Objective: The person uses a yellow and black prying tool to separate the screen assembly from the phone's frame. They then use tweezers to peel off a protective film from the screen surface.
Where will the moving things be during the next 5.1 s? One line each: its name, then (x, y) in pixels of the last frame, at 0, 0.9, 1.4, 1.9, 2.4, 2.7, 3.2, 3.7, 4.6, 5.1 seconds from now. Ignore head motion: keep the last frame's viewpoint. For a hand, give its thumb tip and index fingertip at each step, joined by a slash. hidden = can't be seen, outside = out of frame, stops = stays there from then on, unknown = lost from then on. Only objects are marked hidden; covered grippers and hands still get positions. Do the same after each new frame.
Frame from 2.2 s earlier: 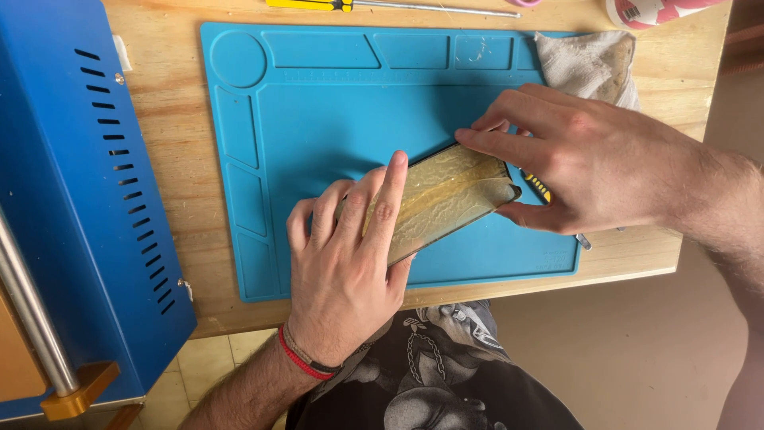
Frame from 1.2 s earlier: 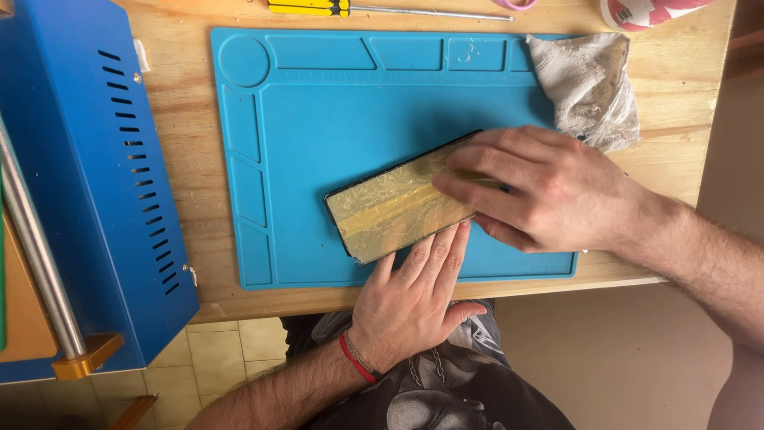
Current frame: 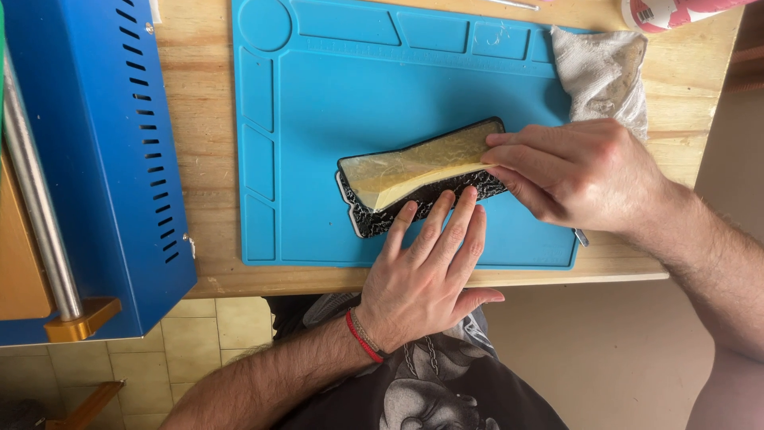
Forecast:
yellowish taped screen glass: (423, 165) (424, 182) (424, 179) (426, 177) (426, 178) (426, 177) (426, 133) (412, 106) stops
left hand: (511, 299)/(480, 210) (514, 290)/(475, 198) (514, 289)/(473, 201) (512, 285)/(473, 201) (511, 285)/(473, 200) (510, 285)/(472, 200) (511, 285)/(471, 196) (509, 284)/(471, 194) (488, 301)/(469, 259) (422, 221)/(415, 182)
right hand: (492, 169)/(489, 157) (497, 179)/(471, 143) (503, 158)/(483, 153) (501, 154)/(482, 153) (493, 156)/(478, 152) (490, 166)/(457, 169) (498, 123)/(488, 100) (463, 67)/(449, 72) (446, 120)/(444, 92) (469, 125)/(483, 120)

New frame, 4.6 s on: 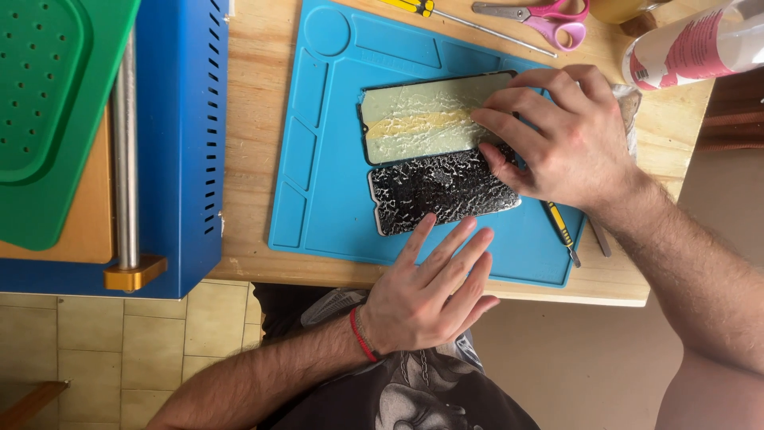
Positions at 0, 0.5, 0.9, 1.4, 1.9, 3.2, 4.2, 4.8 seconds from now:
left hand: (502, 299)/(488, 260) (447, 221)/(445, 186) (449, 223)/(443, 182) (511, 242)/(469, 177) (465, 205)/(461, 181) (470, 214)/(455, 185) (452, 215)/(464, 197) (450, 222)/(466, 198)
right hand: (478, 135)/(479, 111) (495, 143)/(507, 140) (506, 114)/(507, 79) (636, 70)/(615, 44) (500, 186)/(529, 165) (544, 175)/(524, 180) (544, 200)/(540, 196) (539, 204)/(527, 204)

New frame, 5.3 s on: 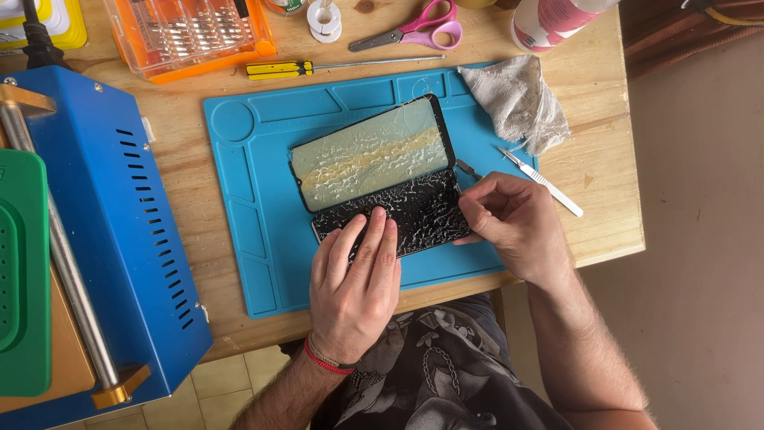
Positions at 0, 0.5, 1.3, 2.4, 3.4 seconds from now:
yellowish taped screen glass: (372, 153) (372, 153) (417, 185) (338, 215) (386, 273)
black display panel with glue residue: (393, 219) (400, 213) (472, 210) (451, 182) (374, 192)
left hand: (388, 244)/(394, 224) (430, 254)/(403, 218) (352, 200)/(340, 170) (307, 197)/(293, 188) (368, 273)/(348, 257)
right hand: (461, 202)/(464, 209) (470, 184)/(474, 193) (514, 127)/(514, 141) (468, 111)/(476, 118) (460, 237)/(432, 233)

